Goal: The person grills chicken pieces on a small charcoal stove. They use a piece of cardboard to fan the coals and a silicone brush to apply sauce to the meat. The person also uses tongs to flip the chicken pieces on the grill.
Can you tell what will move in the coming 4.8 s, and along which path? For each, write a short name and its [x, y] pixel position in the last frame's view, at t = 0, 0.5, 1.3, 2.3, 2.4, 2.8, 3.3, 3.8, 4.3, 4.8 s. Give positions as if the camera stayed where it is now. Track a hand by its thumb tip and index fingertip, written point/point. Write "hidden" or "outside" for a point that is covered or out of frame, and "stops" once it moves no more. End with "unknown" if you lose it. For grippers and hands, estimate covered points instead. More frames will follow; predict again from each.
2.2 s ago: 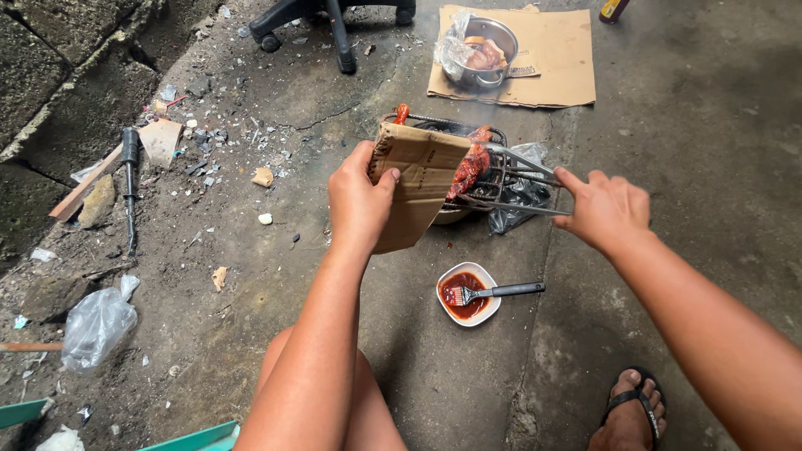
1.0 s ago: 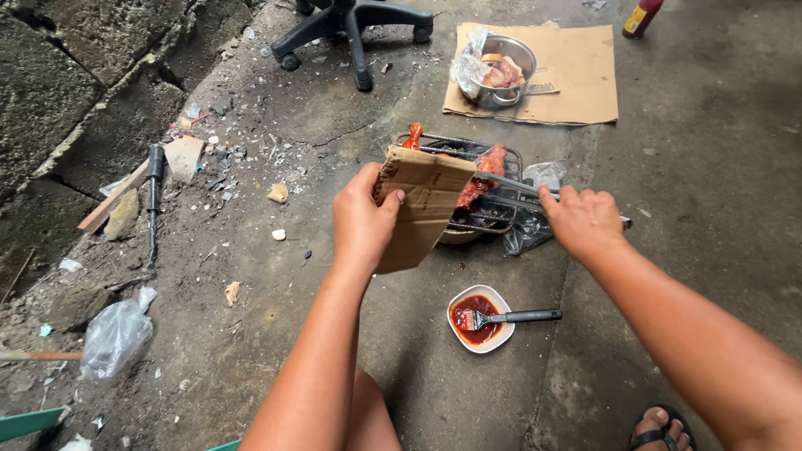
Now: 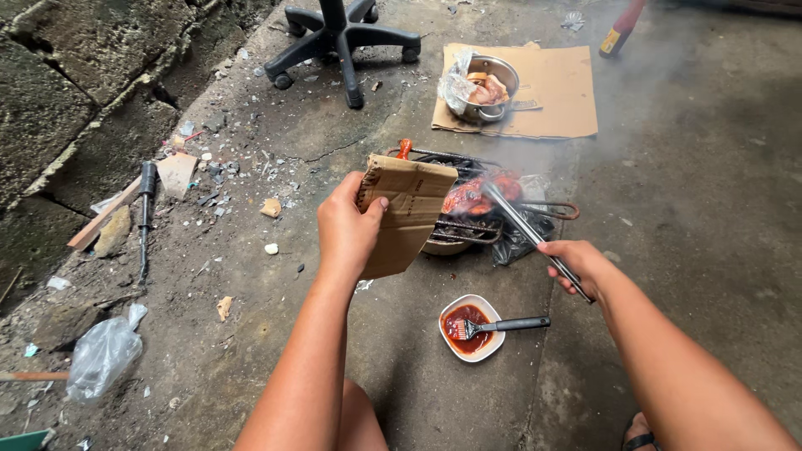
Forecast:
metal tongs: [533, 237] [527, 234] [547, 204] [575, 204] [586, 211] [548, 234] [527, 239] [541, 191] [557, 220] [579, 234]
large sauce-glazed chicken piece: [482, 195] [482, 190] [480, 164] [465, 204] [465, 204] [465, 204] [462, 202] [474, 163] [479, 195] [472, 200]
right hand: [542, 247]/[541, 255] [535, 249]/[536, 244] [571, 222]/[564, 212] [591, 225]/[573, 194] [596, 232]/[597, 197] [551, 240]/[563, 259] [530, 244]/[531, 246] [557, 216]/[566, 200] [575, 235]/[561, 211] [586, 241]/[588, 254]

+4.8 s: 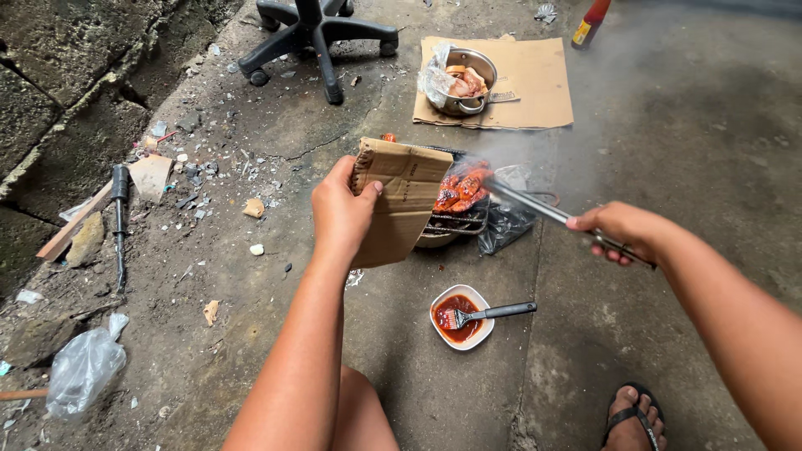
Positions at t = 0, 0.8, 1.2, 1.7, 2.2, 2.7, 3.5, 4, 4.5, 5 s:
folded brown cardboard fan: [400, 199] [401, 203] [399, 202] [401, 203] [396, 205] [398, 197] [412, 221] [413, 217] [415, 215] [420, 215]
metal tongs: [564, 219] [516, 215] [518, 214] [534, 216] [522, 211] [549, 208] [530, 189] [562, 199] [568, 189] [569, 198]
left hand: [377, 182]/[363, 167] [379, 186]/[365, 172] [378, 186]/[364, 173] [380, 189]/[367, 173] [376, 189]/[363, 174] [379, 182]/[367, 161] [390, 211]/[378, 194] [394, 212]/[383, 196] [394, 208]/[383, 195] [400, 208]/[387, 195]
right hand: [571, 226]/[573, 238] [527, 229]/[533, 223] [526, 231]/[535, 230] [549, 238]/[544, 208] [540, 228]/[531, 202] [545, 224]/[559, 232] [551, 220]/[555, 189] [572, 218]/[563, 186] [579, 203]/[567, 181] [581, 204]/[571, 193]

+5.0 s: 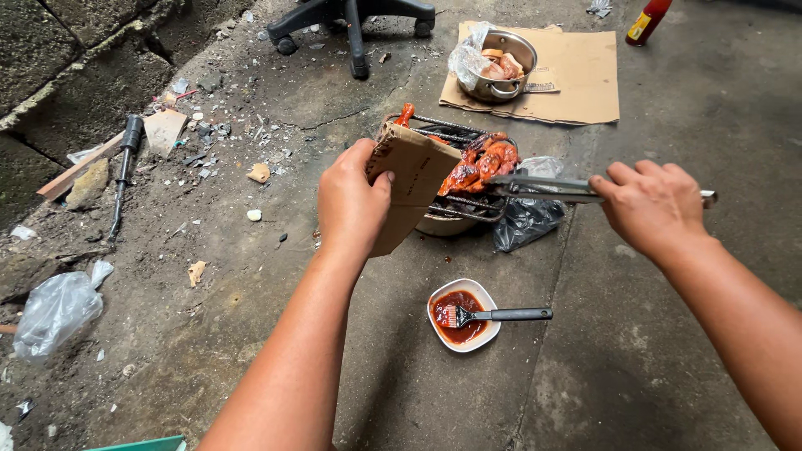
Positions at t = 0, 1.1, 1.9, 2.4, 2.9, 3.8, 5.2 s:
folded brown cardboard fan: [410, 184] [373, 173] [354, 174] [357, 174] [360, 172] [367, 176] [362, 180]
metal tongs: [591, 190] [518, 157] [450, 174] [453, 178] [479, 169] [512, 181] [486, 172]
sauce-glazed chicken leg: [416, 145] [416, 145] [416, 145] [413, 152] [420, 129] [433, 150] [417, 140]
left hand: [388, 174]/[374, 156] [349, 171]/[336, 147] [329, 172]/[314, 150] [332, 170]/[319, 150] [336, 170]/[324, 151] stops
right hand: [605, 198]/[595, 186] [528, 187]/[557, 203] [476, 188]/[480, 172] [479, 183]/[486, 181] [496, 192]/[510, 194] [519, 180]/[531, 207] [515, 196]/[526, 173]

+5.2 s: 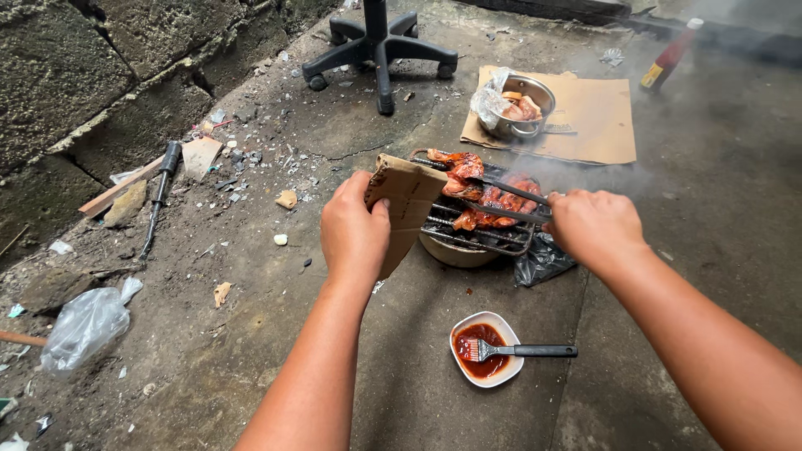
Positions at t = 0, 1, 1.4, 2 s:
folded brown cardboard fan: [405, 208] [405, 208] [432, 207] [450, 217]
metal tongs: [520, 207] [525, 208] [584, 173] [611, 225]
sauce-glazed chicken leg: [460, 173] [469, 165] [483, 168] [483, 168]
left hand: [383, 201]/[370, 178] [382, 199]/[371, 181] [407, 201]/[397, 178] [425, 211]/[419, 189]
right hand: [548, 231]/[560, 209] [538, 230]/[567, 220] [595, 186]/[584, 211] [595, 253]/[603, 250]

